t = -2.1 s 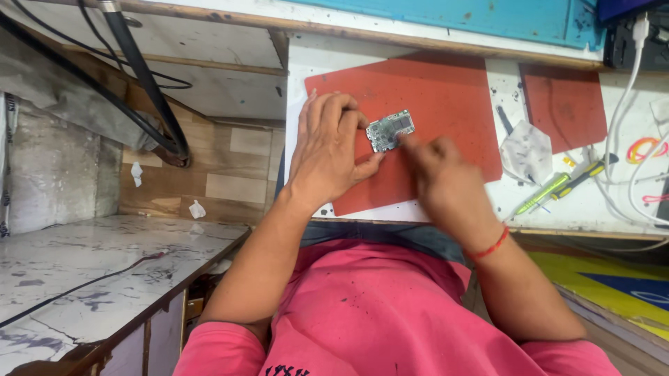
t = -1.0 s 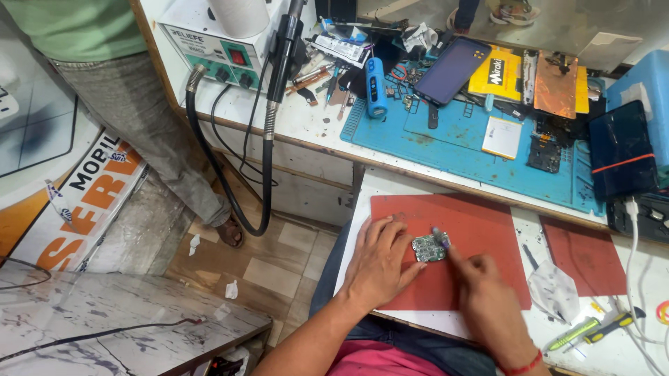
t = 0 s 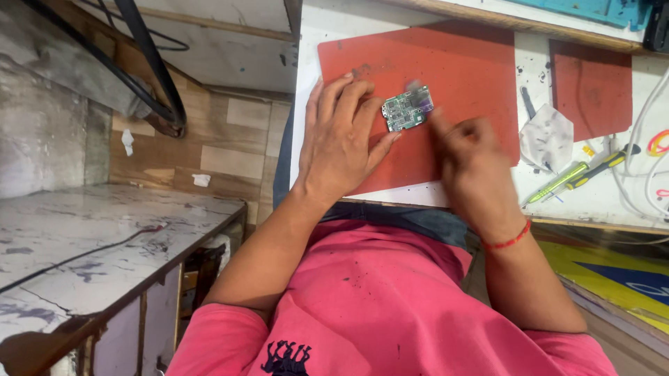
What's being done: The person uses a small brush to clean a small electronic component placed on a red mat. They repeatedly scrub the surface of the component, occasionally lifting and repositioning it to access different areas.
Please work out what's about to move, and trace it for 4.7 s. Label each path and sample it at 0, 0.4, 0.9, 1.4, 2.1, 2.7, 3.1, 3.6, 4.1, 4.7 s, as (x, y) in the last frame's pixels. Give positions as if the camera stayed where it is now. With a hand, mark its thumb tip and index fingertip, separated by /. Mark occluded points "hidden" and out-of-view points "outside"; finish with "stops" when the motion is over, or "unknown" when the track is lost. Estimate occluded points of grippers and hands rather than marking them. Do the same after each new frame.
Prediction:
small purple-handled brush: (425, 103) (427, 107) (426, 110) (425, 114) (427, 114) (430, 114) (411, 126) (416, 122) (443, 109) (413, 124)
right hand: (448, 157)/(428, 122) (442, 154)/(425, 121) (444, 158)/(430, 126) (449, 160)/(437, 131) (556, 185)/(555, 174) (443, 159)/(433, 128) (443, 157)/(424, 127) (446, 160)/(426, 126) (460, 145)/(452, 110) (443, 153)/(428, 126)

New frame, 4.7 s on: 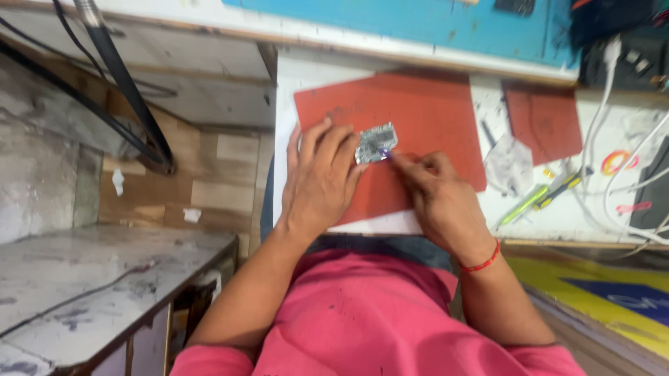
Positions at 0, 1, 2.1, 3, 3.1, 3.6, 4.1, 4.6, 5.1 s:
small green circuit board: (375, 143) (365, 148) (357, 151) (385, 148) (383, 149) (388, 145) (380, 154) (384, 151) (385, 150)
small purple-handled brush: (385, 154) (378, 159) (391, 156) (381, 165) (394, 150) (374, 160) (396, 146) (397, 141) (416, 146)
left hand: (364, 168)/(356, 135) (367, 166)/(355, 130) (358, 175)/(343, 140) (374, 174)/(361, 127) (375, 173)/(363, 128) (375, 171)/(364, 128) (375, 177)/(363, 139) (377, 176)/(370, 136) (375, 177)/(366, 140)
right hand: (414, 179)/(398, 155) (408, 188)/(391, 159) (413, 192)/(403, 164) (419, 194)/(390, 162) (421, 184)/(400, 153) (409, 191)/(388, 158) (418, 177)/(406, 149) (407, 176)/(406, 144) (425, 169)/(426, 148)

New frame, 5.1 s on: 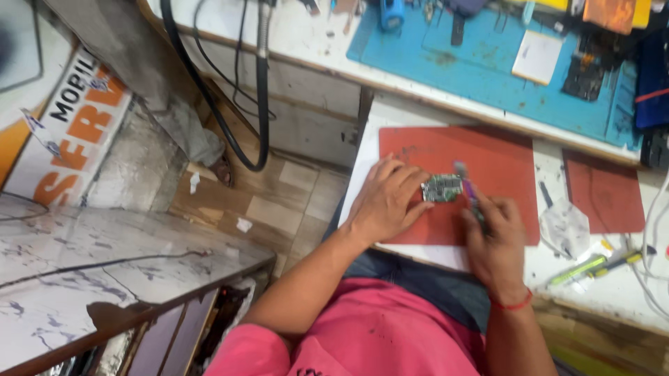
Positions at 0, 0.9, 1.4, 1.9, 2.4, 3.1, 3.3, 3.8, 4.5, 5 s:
small green circuit board: (442, 188) (440, 185) (440, 194) (437, 194) (438, 189) (441, 188) (441, 186) (446, 179) stops
small purple-handled brush: (469, 192) (558, 206) (444, 212) (448, 199) (453, 186) (447, 196) (433, 200) (437, 191) (440, 188) (461, 178)
left hand: (428, 209)/(427, 176) (428, 207)/(428, 175) (427, 210)/(429, 178) (423, 213)/(426, 180) (426, 213)/(429, 176) (427, 207)/(417, 175) (428, 206)/(417, 169) (429, 199)/(421, 168) (432, 197)/(424, 161) (435, 197)/(425, 165)
right hand: (474, 214)/(478, 196) (536, 224)/(547, 194) (460, 234)/(446, 210) (558, 232)/(544, 226) (462, 229)/(449, 200) (467, 234)/(450, 198) (469, 233)/(448, 193) (468, 223)/(446, 185) (466, 218)/(447, 185) (475, 224)/(460, 190)

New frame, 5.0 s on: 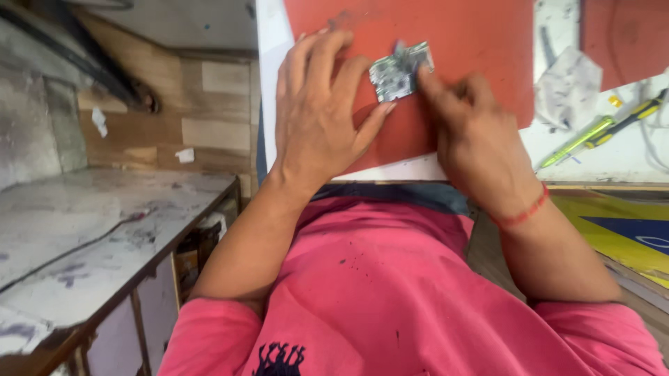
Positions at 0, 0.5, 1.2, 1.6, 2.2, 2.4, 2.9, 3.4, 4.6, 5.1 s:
small green circuit board: (401, 72) (399, 79) (403, 68) (404, 64) (398, 76) (388, 125) (395, 100) (398, 91) (395, 85) (396, 82)
small purple-handled brush: (417, 66) (415, 76) (414, 68) (392, 91) (429, 65) (390, 136) (404, 107) (421, 86) (416, 90) (400, 97)
left hand: (387, 107)/(362, 64) (388, 104)/(363, 59) (386, 104)/(365, 65) (380, 106)/(364, 64) (384, 119)/(362, 77) (395, 129)/(372, 72) (384, 126)/(364, 80) (385, 124)/(366, 75) (383, 116)/(363, 75) (385, 112)/(364, 72)
right hand: (446, 127)/(418, 85) (434, 118)/(417, 77) (454, 124)/(421, 88) (448, 125)/(415, 91) (446, 130)/(416, 86) (427, 139)/(392, 100) (446, 144)/(411, 100) (443, 133)/(417, 91) (441, 128)/(422, 90) (438, 133)/(417, 97)

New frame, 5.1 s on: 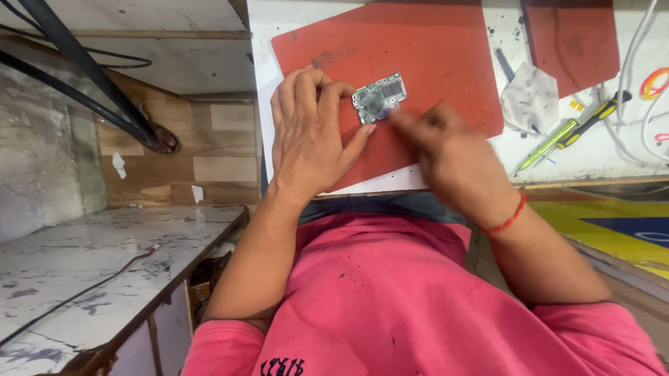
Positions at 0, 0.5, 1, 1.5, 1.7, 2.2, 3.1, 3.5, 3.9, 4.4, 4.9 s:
small purple-handled brush: (384, 112) (378, 130) (377, 122) (374, 120) (374, 118) (371, 122) (395, 87) (378, 107) (377, 107) (397, 90) (378, 110)
left hand: (371, 127)/(348, 91) (370, 142)/(344, 98) (365, 141)/(341, 106) (365, 139)/(340, 103) (368, 135)/(341, 101) (368, 134)/(342, 97) (365, 134)/(341, 102) (369, 133)/(345, 97) (366, 135)/(342, 100) stops
right hand: (422, 143)/(399, 111) (415, 152)/(395, 122) (416, 149)/(389, 117) (415, 147)/(386, 115) (421, 144)/(389, 109) (420, 145)/(388, 113) (416, 129)/(396, 99) (397, 133)/(384, 101) (396, 136)/(383, 105) (417, 137)/(401, 96) (414, 146)/(388, 102)

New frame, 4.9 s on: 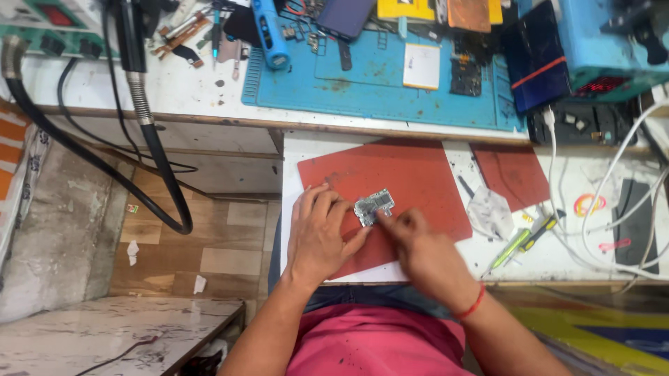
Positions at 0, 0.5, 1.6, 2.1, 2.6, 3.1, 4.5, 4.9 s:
small purple-handled brush: (374, 213) (379, 205) (381, 203) (379, 206) (386, 197) (375, 207) (369, 214) (363, 215)
left hand: (364, 232)/(348, 207) (367, 231)/(351, 208) (369, 219)/(355, 192) (371, 217)/(355, 193) (369, 218)/(356, 192) (365, 219)/(350, 193) (363, 224)/(348, 193) (361, 225)/(346, 198)
right hand: (404, 242)/(382, 207) (408, 237)/(387, 206) (415, 230)/(389, 205) (413, 226)/(392, 203) (418, 230)/(395, 201) (407, 233)/(381, 203) (396, 236)/(371, 209) (399, 235)/(377, 211)

